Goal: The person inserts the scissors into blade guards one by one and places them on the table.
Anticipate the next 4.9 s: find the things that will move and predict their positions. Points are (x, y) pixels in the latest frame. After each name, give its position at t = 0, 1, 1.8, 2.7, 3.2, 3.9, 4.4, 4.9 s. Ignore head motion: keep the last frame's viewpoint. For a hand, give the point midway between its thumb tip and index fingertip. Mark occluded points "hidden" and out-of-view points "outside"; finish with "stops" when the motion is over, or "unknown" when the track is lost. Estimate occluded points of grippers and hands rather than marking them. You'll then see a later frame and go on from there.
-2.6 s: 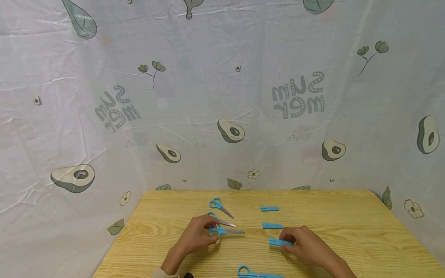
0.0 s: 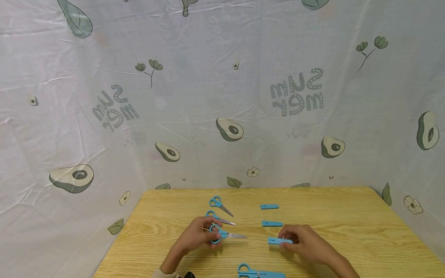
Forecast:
blue-handled scissors: (227, 235) (225, 232) (228, 233) (231, 234) (233, 235) (235, 237) stops
left hand: (226, 231) (225, 227) (227, 229) (230, 230) (233, 231) (235, 233) stops
right hand: (283, 244) (292, 239) (291, 240) (286, 240) (283, 241) (279, 241) stops

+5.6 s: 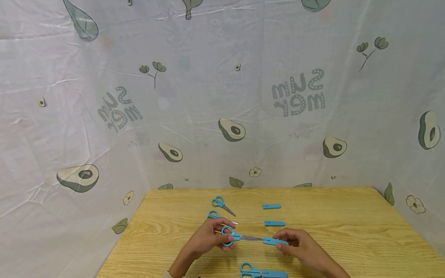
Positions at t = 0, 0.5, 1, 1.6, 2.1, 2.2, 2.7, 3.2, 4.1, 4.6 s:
blue-handled scissors: (240, 237) (240, 237) (241, 238) (243, 238) (244, 237) (244, 237) (246, 236) (248, 237) stops
left hand: (239, 232) (239, 232) (240, 233) (242, 233) (243, 233) (243, 232) (245, 232) (247, 232) stops

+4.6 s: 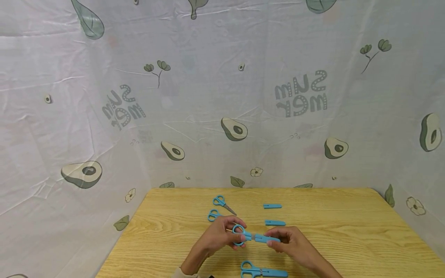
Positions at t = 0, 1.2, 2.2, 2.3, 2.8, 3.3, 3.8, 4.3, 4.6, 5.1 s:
blue-handled scissors: (251, 236) (253, 238) (254, 241) (254, 241) (254, 244) (254, 245) (254, 246) (254, 249) stops
blue blade guard: (268, 239) (268, 241) (268, 242) (268, 242) (269, 246) (269, 246) (269, 247) (269, 252) (268, 254) (268, 256)
left hand: (250, 233) (253, 236) (255, 239) (256, 240) (257, 244) (255, 244) (253, 243) (251, 246) (251, 244) (250, 242)
right hand: (271, 238) (268, 238) (265, 240) (265, 240) (264, 243) (265, 245) (268, 247) (273, 253) (274, 255) (276, 256)

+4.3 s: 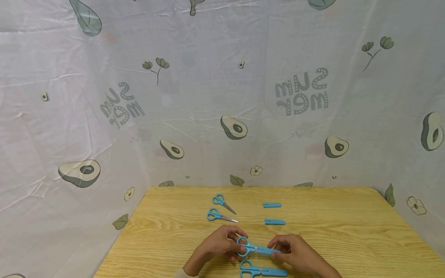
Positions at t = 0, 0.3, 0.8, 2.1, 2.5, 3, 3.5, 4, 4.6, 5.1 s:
left hand: (251, 245) (250, 243) (249, 241) (232, 232) (224, 230) (216, 226) (214, 221) (215, 217) (219, 216) (221, 211)
right hand: (273, 253) (274, 255) (276, 255) (289, 252) (296, 251) (302, 241) (303, 238) (301, 234) (292, 229) (287, 223)

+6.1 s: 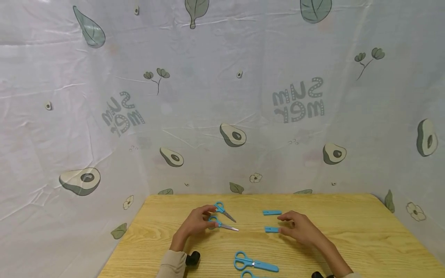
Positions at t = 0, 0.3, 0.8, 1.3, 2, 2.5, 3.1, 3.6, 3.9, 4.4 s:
left hand: (222, 217) (223, 217) (226, 223) (226, 225) (227, 227) (227, 229) (226, 228) (226, 225) stops
right hand: (281, 225) (279, 227) (277, 231) (275, 231) (276, 233) (275, 232) (275, 230) (275, 229) (276, 228) (281, 228)

